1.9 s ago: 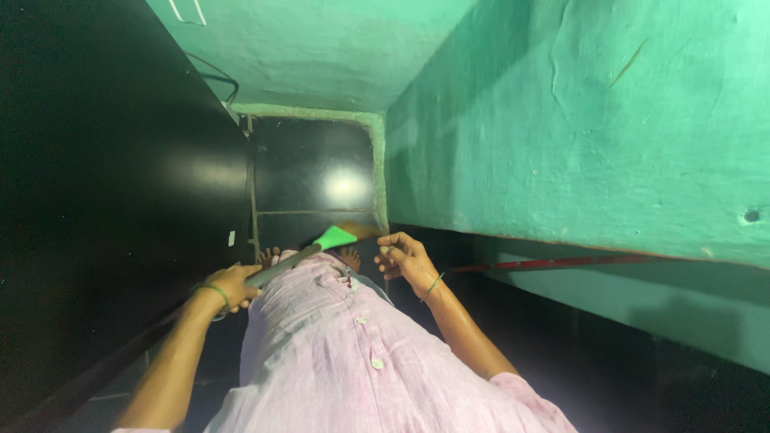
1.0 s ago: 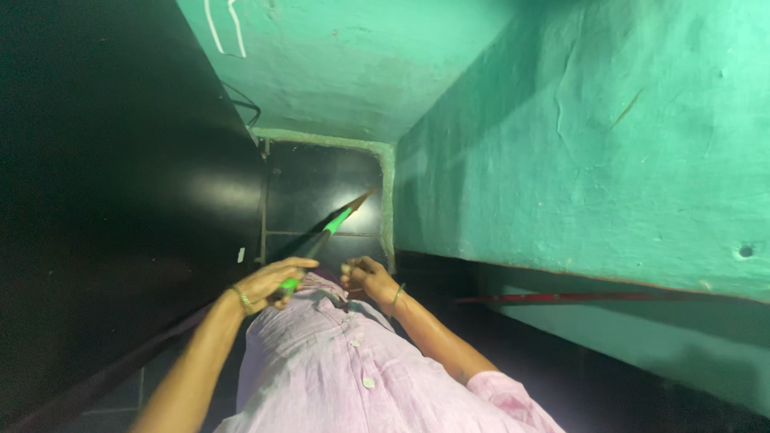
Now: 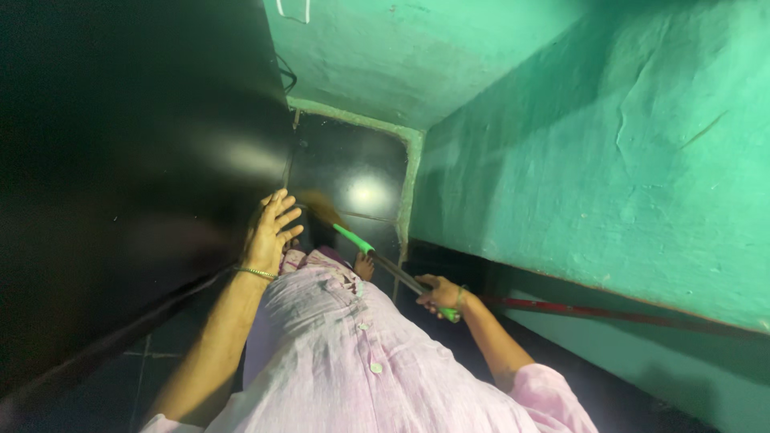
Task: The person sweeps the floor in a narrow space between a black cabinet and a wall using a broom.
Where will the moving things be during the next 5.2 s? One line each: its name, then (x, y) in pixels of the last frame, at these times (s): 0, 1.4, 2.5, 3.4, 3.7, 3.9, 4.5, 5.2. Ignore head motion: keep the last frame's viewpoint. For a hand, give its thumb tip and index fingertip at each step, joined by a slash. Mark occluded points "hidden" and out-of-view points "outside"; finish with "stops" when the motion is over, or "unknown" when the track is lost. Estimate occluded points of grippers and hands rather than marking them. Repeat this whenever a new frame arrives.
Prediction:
grass broom with green and black handle: (362, 245) (391, 235) (367, 230) (351, 233) (399, 158) (388, 222) (432, 185) (403, 234)
left hand: (275, 199)/(286, 192) (278, 197)/(292, 200) (282, 195)/(287, 192) (281, 205)/(285, 201) (289, 207)/(294, 202) (290, 208)/(295, 203) (297, 206)/(302, 201) (300, 202)/(306, 196)
right hand: (420, 301)/(417, 278) (424, 290)/(429, 273) (435, 288)/(428, 260) (432, 264)/(415, 241) (436, 235)/(437, 212) (432, 272)/(434, 258) (458, 254)/(460, 234) (463, 302)/(456, 276)

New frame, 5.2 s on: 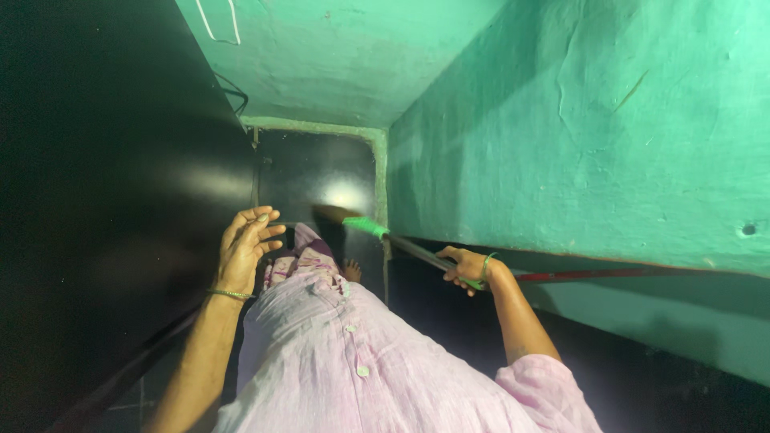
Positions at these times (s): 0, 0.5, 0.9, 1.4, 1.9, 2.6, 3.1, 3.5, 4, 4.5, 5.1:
grass broom with green and black handle: (377, 230) (370, 271) (376, 165) (311, 231) (360, 191) (346, 213) (367, 261) (376, 178) (337, 257) (338, 182) (369, 188)
left hand: (263, 219)/(269, 212) (265, 216)/(270, 210) (252, 224)/(257, 217) (268, 209)/(300, 206) (254, 203)/(289, 202) (289, 210)/(326, 206) (302, 212)/(334, 211) (298, 219)/(327, 217) (293, 219)/(322, 216) (290, 223)/(320, 219) (312, 213)/(338, 213)
right hand: (447, 283)/(435, 260) (434, 308)/(425, 285) (438, 240)/(434, 221) (372, 271)/(367, 251) (425, 254)/(420, 230) (417, 261)/(405, 237) (433, 295)/(422, 273) (425, 251)/(423, 229) (416, 288)/(401, 263) (385, 245)/(380, 222) (429, 253)/(421, 227)

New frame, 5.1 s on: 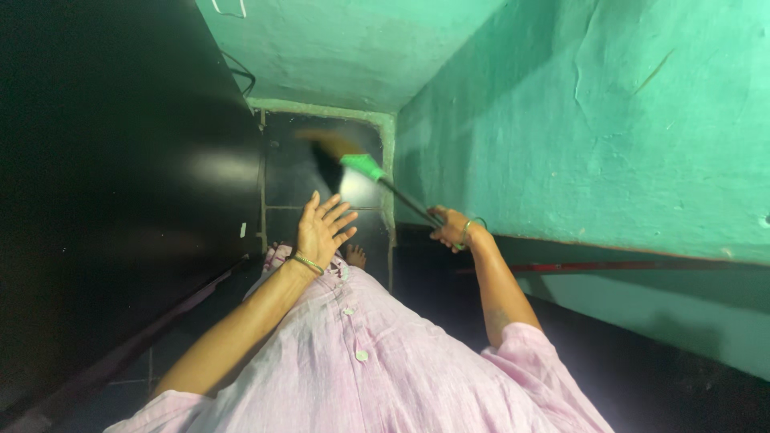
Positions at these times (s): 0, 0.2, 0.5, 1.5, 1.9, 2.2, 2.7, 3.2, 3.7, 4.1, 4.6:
grass broom with green and black handle: (373, 172) (401, 163) (376, 246) (337, 228) (338, 159) (333, 251) (405, 172) (365, 246) (371, 191) (341, 209) (351, 168)
left hand: (312, 195)/(340, 196) (319, 200)/(345, 201) (318, 201)/(343, 203) (306, 204)/(329, 208) (301, 207)/(325, 210) (302, 205)/(326, 209) (304, 207)/(328, 211) (313, 208)/(335, 213) (302, 211)/(325, 215) (298, 209)/(320, 212) (288, 212)/(313, 213)
right hand: (432, 240)/(424, 213) (426, 229)/(427, 206) (445, 279)/(432, 257) (421, 249)/(406, 224) (386, 222)/(382, 200) (400, 260)/(380, 245) (431, 238)/(431, 215) (454, 279)/(440, 253) (412, 250)/(410, 228) (436, 254)/(425, 229) (384, 230)/(384, 210)

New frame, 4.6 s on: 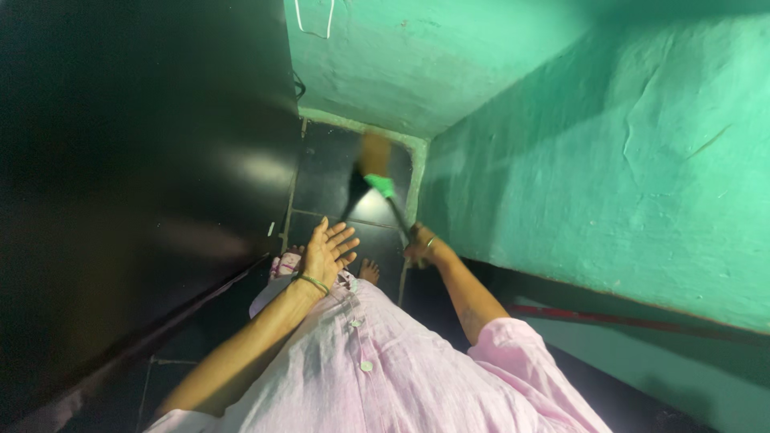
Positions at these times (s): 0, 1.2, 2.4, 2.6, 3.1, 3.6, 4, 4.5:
grass broom with green and black handle: (385, 189) (383, 278) (389, 210) (435, 179) (321, 232) (409, 192) (390, 271) (417, 202)
right hand: (406, 254)/(409, 235) (451, 318)/(441, 292) (452, 277)/(450, 254) (440, 242)/(447, 229) (403, 288)/(396, 260) (452, 268)/(451, 244) (449, 316)/(442, 294) (450, 278)/(453, 256)

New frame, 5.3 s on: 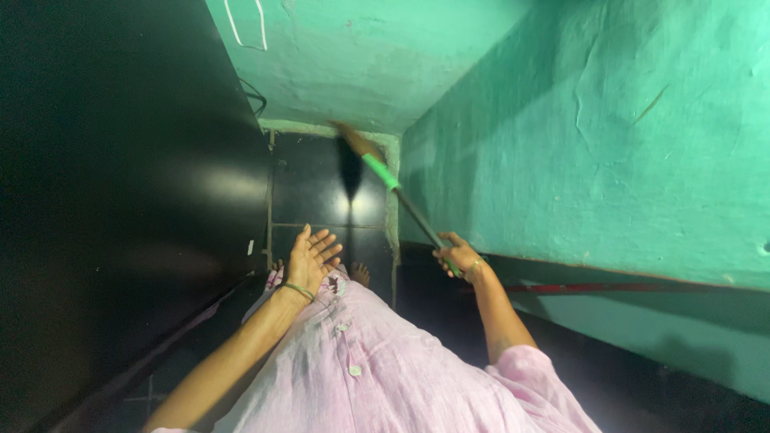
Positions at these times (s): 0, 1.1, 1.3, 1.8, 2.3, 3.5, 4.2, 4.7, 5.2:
grass broom with green and black handle: (390, 180) (323, 233) (328, 261) (402, 204) (359, 218) (333, 176) (346, 190) (301, 202) (345, 183)
left hand: (306, 227)/(326, 233) (292, 226)/(315, 231) (297, 226)/(318, 231) (302, 227)/(323, 233) (305, 226)/(325, 232) (297, 231)/(318, 234) (335, 234)/(339, 234) (298, 268)/(292, 256) (299, 262)/(298, 249)
right hand: (435, 254)/(435, 236) (386, 269)/(376, 247) (407, 276)/(388, 257) (426, 265)/(426, 247) (446, 269)/(439, 248) (375, 242)/(374, 217) (391, 252)/(388, 240) (355, 263)/(348, 257) (328, 276)/(316, 256)

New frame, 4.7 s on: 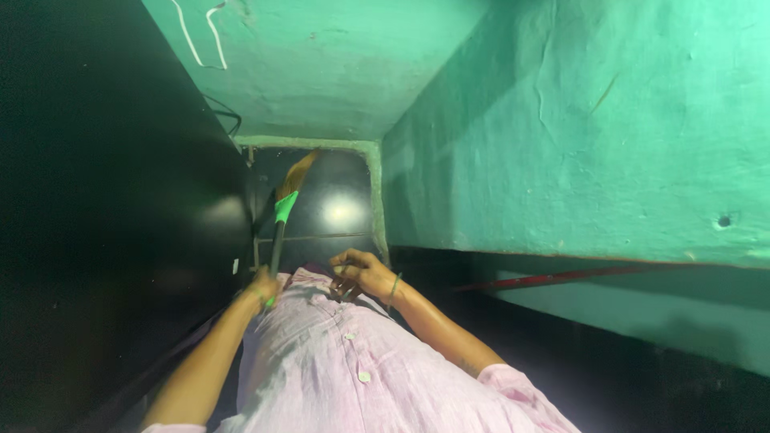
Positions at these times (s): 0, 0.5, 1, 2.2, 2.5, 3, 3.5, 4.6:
grass broom with green and black handle: (283, 213) (325, 189) (329, 243) (318, 265) (324, 204) (316, 245) (333, 205) (330, 171)
left hand: (285, 278)/(278, 268) (286, 272)/(283, 260) (282, 287)/(281, 278) (251, 316)/(248, 316) (271, 269)/(262, 262) (259, 297)/(257, 290) (279, 270)/(272, 254) (289, 241)/(279, 224)
right hand: (340, 268)/(333, 262) (313, 282)/(299, 264) (325, 292)/(312, 279) (345, 269)/(336, 263) (370, 252)/(361, 243) (362, 261)/(355, 255) stops

